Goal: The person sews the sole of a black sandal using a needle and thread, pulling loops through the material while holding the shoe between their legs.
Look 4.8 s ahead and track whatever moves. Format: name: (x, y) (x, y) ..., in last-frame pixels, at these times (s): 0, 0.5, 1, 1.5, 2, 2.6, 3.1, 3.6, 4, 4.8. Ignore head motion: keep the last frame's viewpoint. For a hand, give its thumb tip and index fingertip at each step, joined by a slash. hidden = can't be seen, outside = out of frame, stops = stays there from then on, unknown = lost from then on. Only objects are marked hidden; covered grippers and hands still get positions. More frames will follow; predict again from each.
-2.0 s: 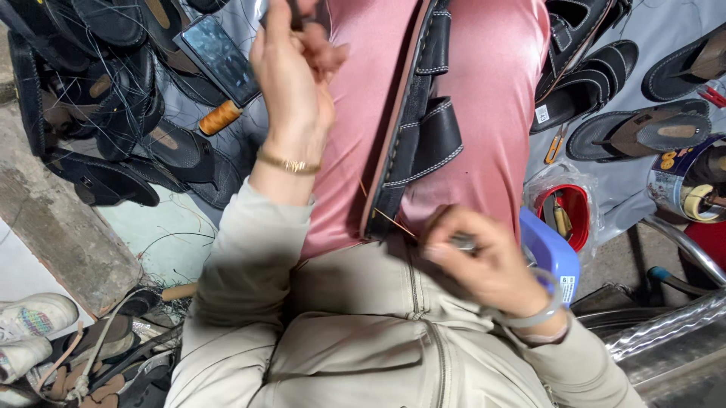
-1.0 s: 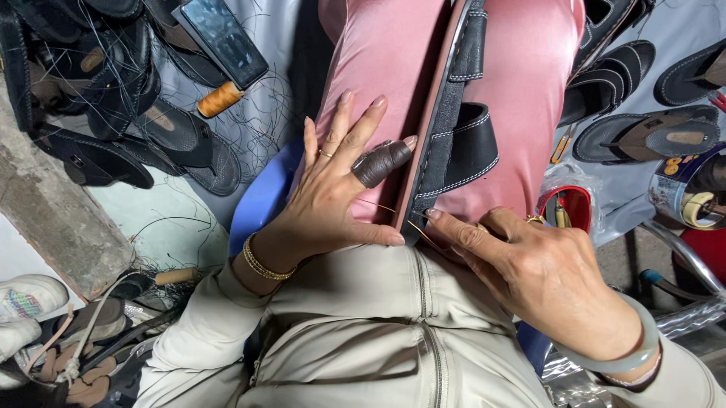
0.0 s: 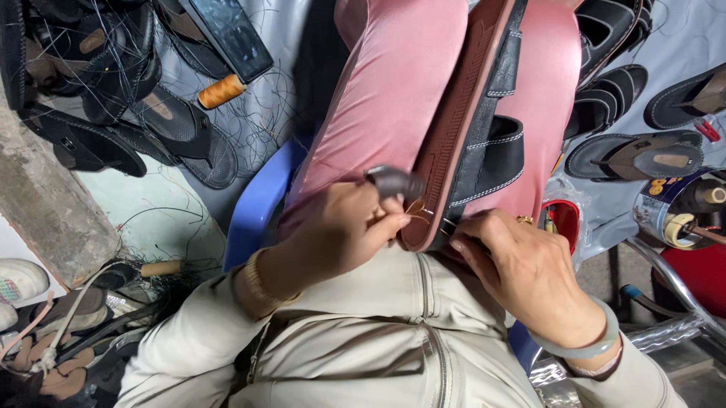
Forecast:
black two-strap sandal with brown sole: (467, 122) (477, 117) (478, 120) (475, 132) (487, 130) (487, 130) (480, 130) (480, 122) (468, 119) (472, 127)
stitching awl: (459, 230) (541, 244) (524, 278) (498, 242) (555, 232) (529, 242) (491, 234) (456, 217) (457, 222) (580, 253)
orange thread strand: (413, 207) (483, 230) (478, 232) (447, 238) (463, 235) (464, 233) (419, 207) (419, 207) (442, 213) (482, 223)
left hand: (411, 230)/(393, 225) (456, 255)/(438, 198) (449, 250)/(451, 200) (425, 258)/(401, 203) (410, 196)/(381, 210) (307, 8)/(325, 15) (433, 247)/(449, 140) (435, 251)/(454, 143) (410, 293)/(422, 267) (437, 236)/(426, 177)
right hand: (460, 240)/(462, 228) (561, 266)/(518, 220) (546, 281)/(527, 286) (465, 240)/(462, 243) (529, 245)/(526, 246) (505, 256)/(506, 227) (478, 258)/(467, 217) (462, 233)/(464, 217) (458, 236)/(470, 221) (567, 266)/(539, 213)

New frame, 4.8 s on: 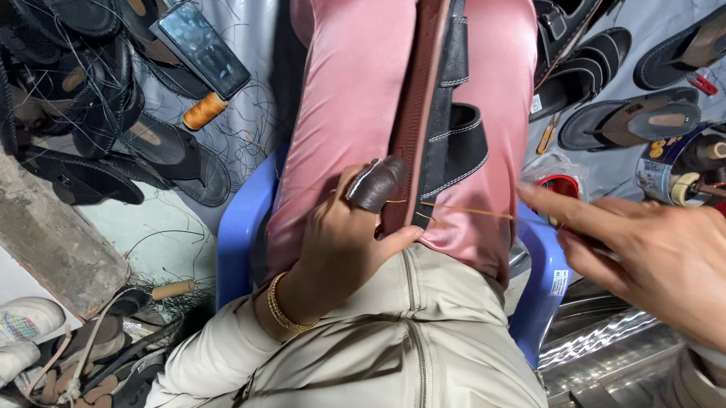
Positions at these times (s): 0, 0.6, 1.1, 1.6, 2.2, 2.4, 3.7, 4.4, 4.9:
black two-strap sandal with brown sole: (438, 113) (436, 113) (436, 113) (453, 109) stops
stitching awl: (561, 228) (490, 207) (478, 218) (547, 203) (517, 235) (639, 153) (538, 187) (555, 288) (547, 279)
orange-handled thread snips: (547, 135) (547, 135) (547, 135) (547, 135) (547, 135) (547, 135) (546, 158) (523, 258) (529, 251)
orange thread strand: (459, 210) (430, 211) (424, 212) (455, 213) (445, 221) hidden hidden hidden hidden
left hand: (419, 228)/(395, 170) (413, 248)/(383, 178) (413, 245)/(390, 173) (380, 195)/(372, 209) outside/(290, 12) (268, 51)/(261, 9) (357, 56)/outside (446, 256)/(433, 250) (486, 250)/(481, 248)
right hand: (551, 243)/(516, 193) (459, 215)/(455, 211) (438, 228)/(440, 227) (522, 219)/(519, 221) (490, 232)/(490, 238) (614, 138)/(609, 149) (556, 153)/(559, 145) (527, 270)/(532, 241) (506, 260)/(526, 230)

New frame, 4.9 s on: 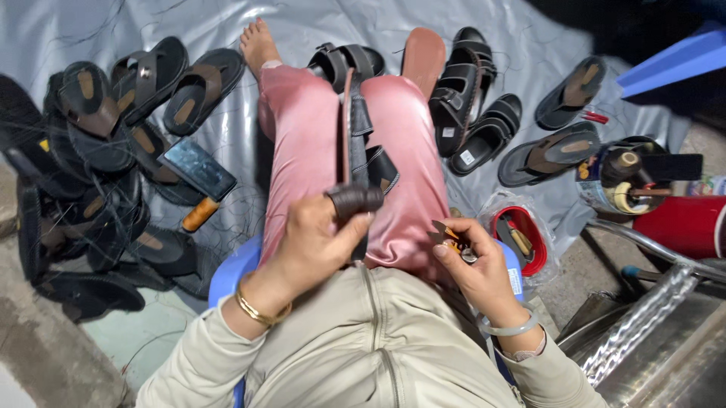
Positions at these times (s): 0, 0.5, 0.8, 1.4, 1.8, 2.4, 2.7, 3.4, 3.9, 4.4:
black two-strap sandal with brown sole: (361, 153) (361, 153) (361, 153) (361, 153) (359, 162) (364, 165) (369, 167) (367, 167) (365, 166) (358, 165)
stitching awl: (467, 254) hidden hidden hidden (410, 224) (407, 213) (424, 205) (466, 225) stops
orange-handled thread snips: (449, 237) (396, 225) (400, 224) (391, 222) (399, 218) (396, 213) (413, 203) (450, 210) (449, 209) (443, 210)
orange thread strand: hidden hidden hidden hidden (338, 225) (342, 210) (359, 210) (288, 214) stops
left hand: (381, 215)/(378, 215) (379, 192)/(389, 183) (380, 197)/(392, 191) (355, 187)/(359, 177) (334, 226)/(317, 232) (342, 204)/(326, 221) (362, 206)/(356, 209) (410, 212)/(399, 213) (411, 205)/(401, 214) (405, 206)/(404, 208)
right hand: (433, 246)/(441, 221) (376, 228)/(388, 221) (380, 228)/(391, 230) (371, 229)/(382, 218) (379, 220)/(376, 203) (375, 204)/(382, 207) (387, 199)/(394, 199) (456, 211)/(457, 194) (456, 214)/(453, 198) (453, 219)/(452, 202)

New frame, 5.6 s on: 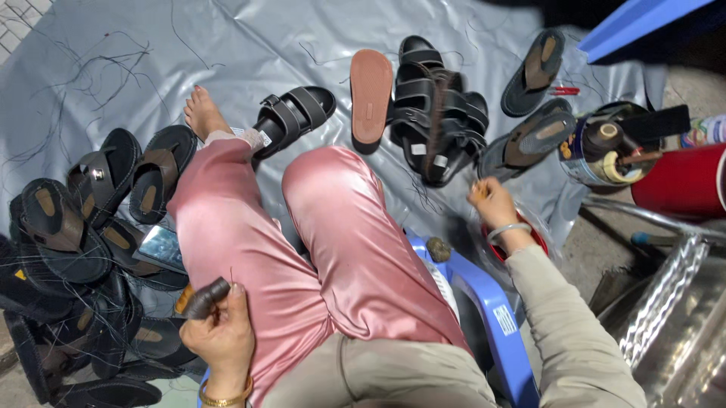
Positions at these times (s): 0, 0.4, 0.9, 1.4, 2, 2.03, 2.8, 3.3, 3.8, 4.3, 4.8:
black buckle sandal with brown sole: (292, 119) (292, 119) (290, 123) (371, 55) (297, 286) (300, 284) (298, 278) (301, 272) (310, 266) (320, 250) (320, 243)
stitching awl: hidden hidden hidden hidden hidden hidden (334, 348) (350, 343) (357, 339) (364, 323) (363, 320)
orange-handled thread snips: (480, 185) (444, 208) (432, 212) (399, 225) hidden hidden hidden hidden hidden hidden hidden
orange thread strand: (231, 278) hidden hidden hidden hidden hidden hidden hidden hidden (235, 356) (241, 353)
left hand: (236, 288)/(224, 295) (228, 287)/(223, 293) (202, 105)/(203, 97) (209, 155)/(195, 124) (320, 350)/(288, 356) (323, 348)/(290, 352) (317, 381)/(280, 298) (313, 383)/(284, 297) (320, 387)/(291, 297) (349, 374)/(296, 295) (338, 368)/(292, 298)
right hand: (468, 193)/(479, 194) (451, 211)/(454, 200) (310, 112)/(325, 109) (428, 28)/(433, 47) (373, 286)/(372, 268) (371, 296)/(376, 277) (352, 368)/(323, 348) (352, 371)/(317, 345) (369, 358)/(331, 339) (365, 340)/(357, 312) (379, 322)/(344, 310)

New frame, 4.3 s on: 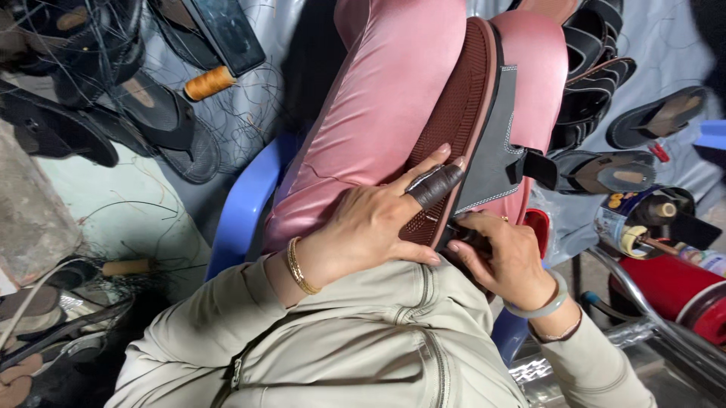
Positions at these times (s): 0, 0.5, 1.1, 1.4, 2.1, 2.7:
stitching awl: (463, 231) (462, 228) (451, 232) (462, 247) (434, 248) hidden
orange thread strand: (329, 179) (326, 180) (310, 178) (331, 179) hidden hidden
left hand: (436, 267)/(453, 163) (425, 256)/(446, 163) (407, 233)/(413, 168) (428, 270)/(442, 231) (451, 335)/(435, 315) (405, 234)/(408, 147)
right hand: (453, 246)/(463, 217) (470, 239)/(453, 208) (454, 255)/(460, 200) (444, 275)/(450, 289) (457, 251)/(460, 279) (423, 244)/(421, 237)

